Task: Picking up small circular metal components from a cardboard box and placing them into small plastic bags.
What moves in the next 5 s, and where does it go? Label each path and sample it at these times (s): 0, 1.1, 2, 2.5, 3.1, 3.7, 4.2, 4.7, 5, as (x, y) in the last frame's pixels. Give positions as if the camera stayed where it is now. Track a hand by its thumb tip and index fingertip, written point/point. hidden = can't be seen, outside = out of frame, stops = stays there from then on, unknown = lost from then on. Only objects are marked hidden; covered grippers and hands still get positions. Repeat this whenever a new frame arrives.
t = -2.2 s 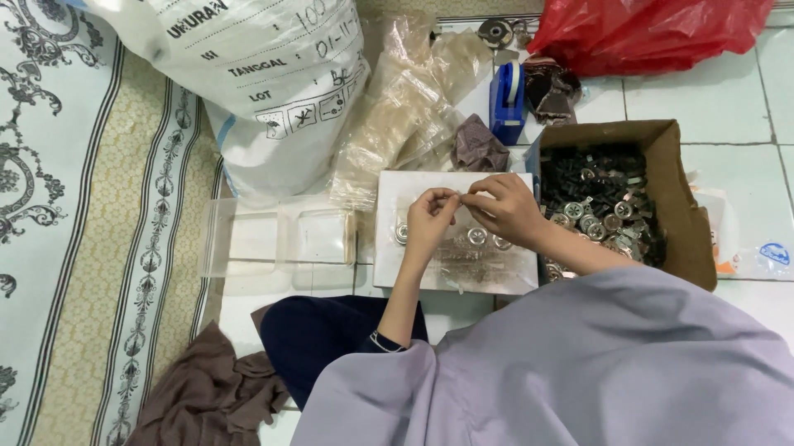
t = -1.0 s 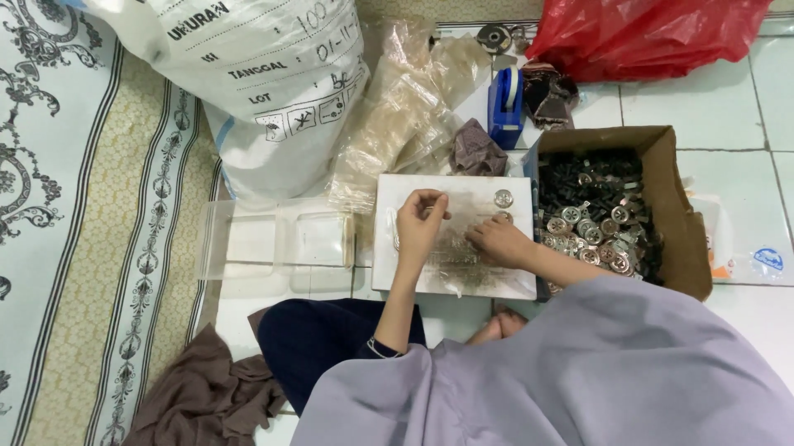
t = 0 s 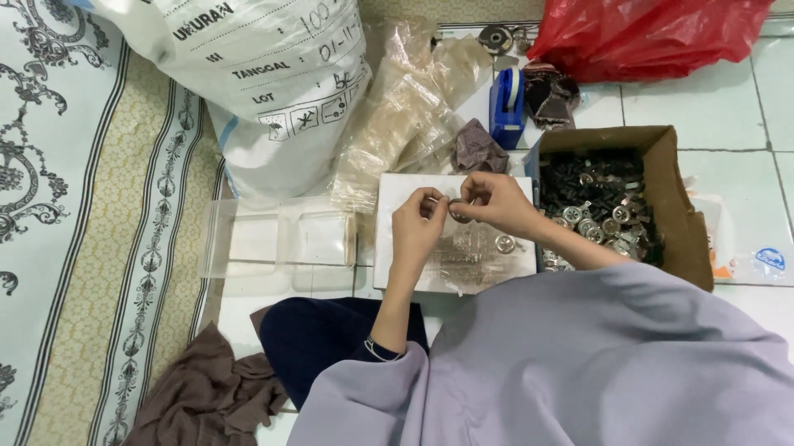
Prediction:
small clear plastic bag: (437, 225) (431, 229) (448, 225) (448, 225) (450, 211) (445, 211) (458, 214) (456, 214) (450, 209)
round silver metal component: (506, 220) (506, 220) (506, 220) (506, 220) (506, 220) (503, 222) (508, 222) (481, 197) hidden
left hand: (445, 201)/(443, 201) (431, 199)/(432, 198) (462, 196)/(463, 193) (461, 198)/(460, 196) (434, 188)/(435, 187) (438, 189)/(437, 187) (460, 191)/(459, 190) (458, 186)/(458, 185) (435, 188)/(435, 185)
right hand: (456, 211)/(466, 201) (444, 222)/(452, 209) (511, 206)/(502, 194) (509, 198)/(515, 194) (479, 181)/(479, 176) (505, 233)/(500, 215) (508, 231)/(511, 218) (480, 209)/(481, 197) (488, 189)/(486, 178)

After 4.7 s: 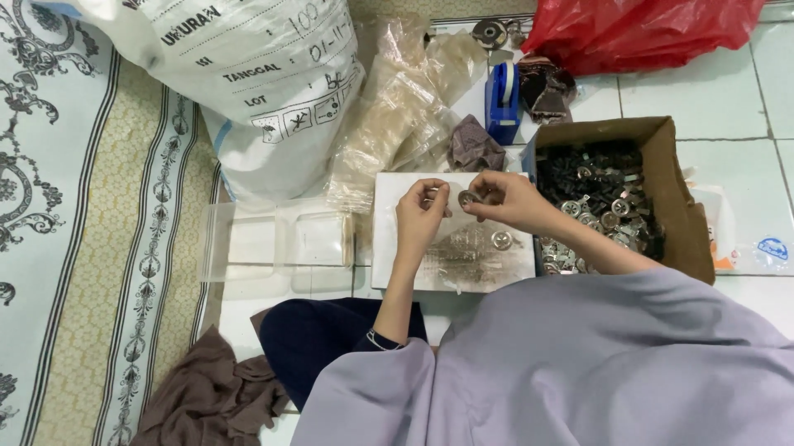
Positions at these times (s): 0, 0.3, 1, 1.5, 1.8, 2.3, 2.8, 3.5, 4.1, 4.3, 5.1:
small clear plastic bag: (444, 217) (438, 211) (452, 221) (444, 220) (455, 217) (453, 186) (491, 169) (466, 181) (464, 196) (462, 206) (464, 206)
round silver metal component: (501, 239) (501, 239) (501, 238) (484, 203) hidden hidden hidden hidden hidden hidden hidden
left hand: (445, 188)/(446, 187) (422, 191)/(422, 188) (444, 194)/(445, 193) (453, 192)/(453, 189) (443, 189)/(444, 187) (430, 188)/(433, 185) (454, 216)/(429, 180) (463, 216)/(463, 207) (443, 196)/(449, 196) (432, 199)/(437, 198) (444, 189)/(450, 182)
right hand: (467, 211)/(469, 199) (476, 190)/(474, 179) (504, 250)/(499, 230) (484, 210)/(493, 204) (495, 179)/(491, 181) (452, 212)/(475, 163) (500, 182)/(492, 192) (493, 199)/(483, 203) (485, 203)/(482, 200) (494, 191)/(488, 193) (496, 192)/(481, 192)

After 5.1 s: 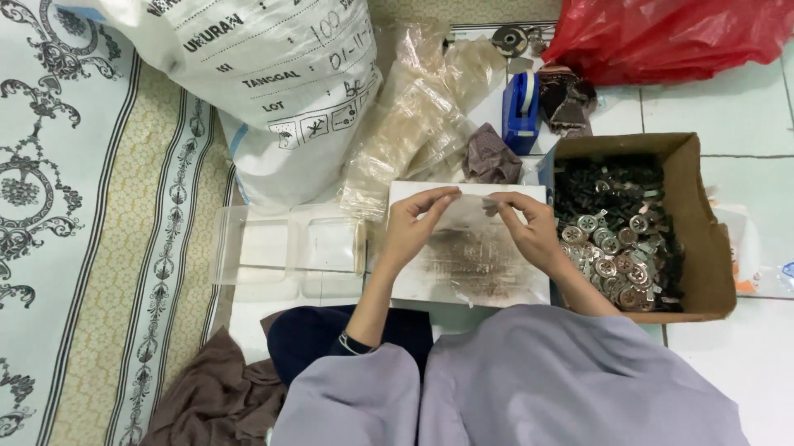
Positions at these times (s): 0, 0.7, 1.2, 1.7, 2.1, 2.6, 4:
small clear plastic bag: (469, 217) (465, 216) (474, 221) (458, 208) (468, 216) (469, 220) (451, 199)
left hand: (449, 199)/(455, 192) (437, 189)/(449, 179) (448, 223)/(439, 171) (436, 191)/(437, 182) (452, 204)/(452, 192) (462, 198)/(462, 189) (421, 169)/(428, 174)
right hand: (502, 202)/(487, 202) (516, 198)/(511, 192) (498, 201)/(492, 195) (493, 192)/(486, 186) (505, 194)/(498, 188) (495, 209)/(495, 180) (482, 164)/(473, 167)

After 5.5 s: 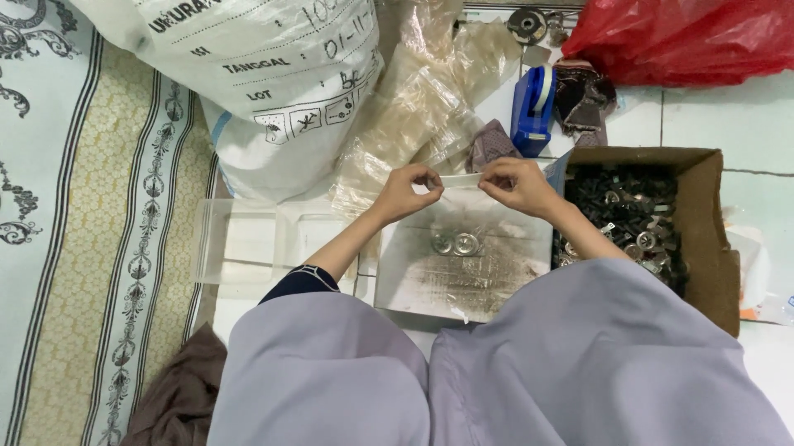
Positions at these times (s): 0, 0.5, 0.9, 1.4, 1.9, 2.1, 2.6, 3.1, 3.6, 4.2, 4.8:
small clear plastic bag: (458, 217) (457, 216) (458, 221) (456, 220) (457, 221) (458, 220) (455, 220) (455, 221) (456, 222) (455, 221) (463, 194)
left hand: (440, 192)/(438, 184) (438, 190)/(436, 179) (433, 198)/(437, 196) (433, 196)/(439, 178) (437, 203)/(438, 199) (443, 202)/(441, 193) (438, 202)/(442, 197) (440, 203)/(441, 190) (437, 199)/(439, 192) (442, 205)/(443, 191) (459, 186)/(461, 179)
right hand: (484, 185)/(482, 183) (490, 181)/(486, 168) (496, 187)/(484, 184) (488, 193)/(483, 175) (487, 194)/(484, 191) (483, 197)/(479, 191) (481, 201)/(478, 197) (481, 195)/(479, 190) (481, 195)/(480, 197) (472, 203)/(472, 186) (484, 167)/(482, 159)

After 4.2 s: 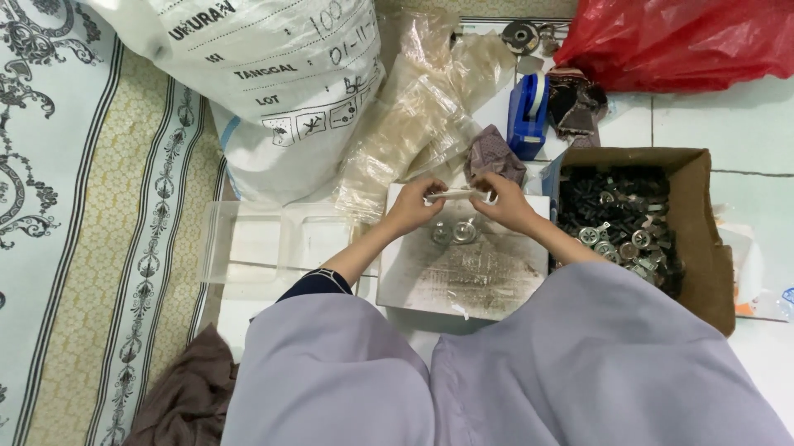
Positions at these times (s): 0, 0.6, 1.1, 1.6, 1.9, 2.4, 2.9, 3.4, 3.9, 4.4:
small clear plastic bag: (457, 218) (464, 189) (461, 194) (465, 193) (457, 229) (453, 231) (458, 223) (465, 222) (462, 225) (459, 227)
left hand: (443, 202)/(445, 189) (460, 181)/(462, 176) (453, 161)/(461, 169) (468, 199)/(470, 185) (447, 227)/(439, 231) (437, 250)/(431, 233) (445, 253)/(447, 236) (435, 267)/(435, 244) (437, 281)/(442, 250) (441, 287)/(445, 246)
right hand: (472, 200)/(472, 184) (483, 162)/(482, 155) (495, 162)/(485, 158) (500, 161)/(494, 155) (485, 208)/(481, 206) (459, 239)/(447, 225) (472, 207)/(480, 185) (427, 260)/(411, 230) (430, 254)/(417, 222) (457, 207)/(448, 182)

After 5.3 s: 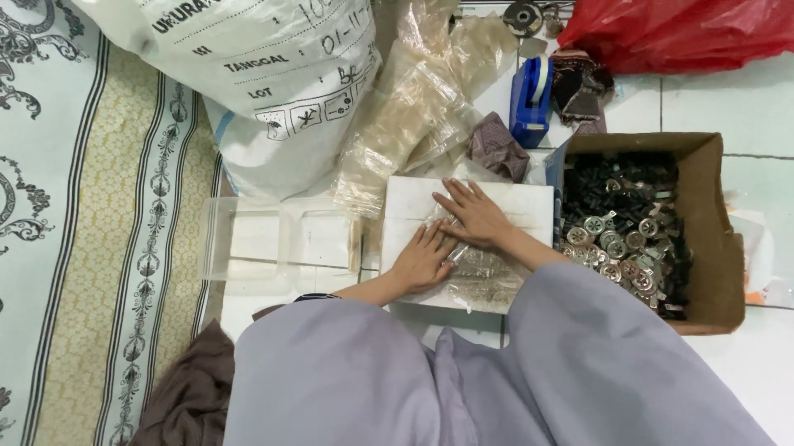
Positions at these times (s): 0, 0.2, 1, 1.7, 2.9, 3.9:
small clear plastic bag: (459, 221) (462, 216) (445, 207) (442, 197) stops
left hand: (453, 263)/(457, 234) (452, 267)/(457, 236) (450, 159)/(449, 144) (417, 155)/(424, 155) (423, 164)/(428, 158) (424, 167)/(428, 159)
right hand: (441, 228)/(434, 194) (461, 193)/(466, 165) (468, 167)/(465, 158) (479, 166)/(467, 159) stops

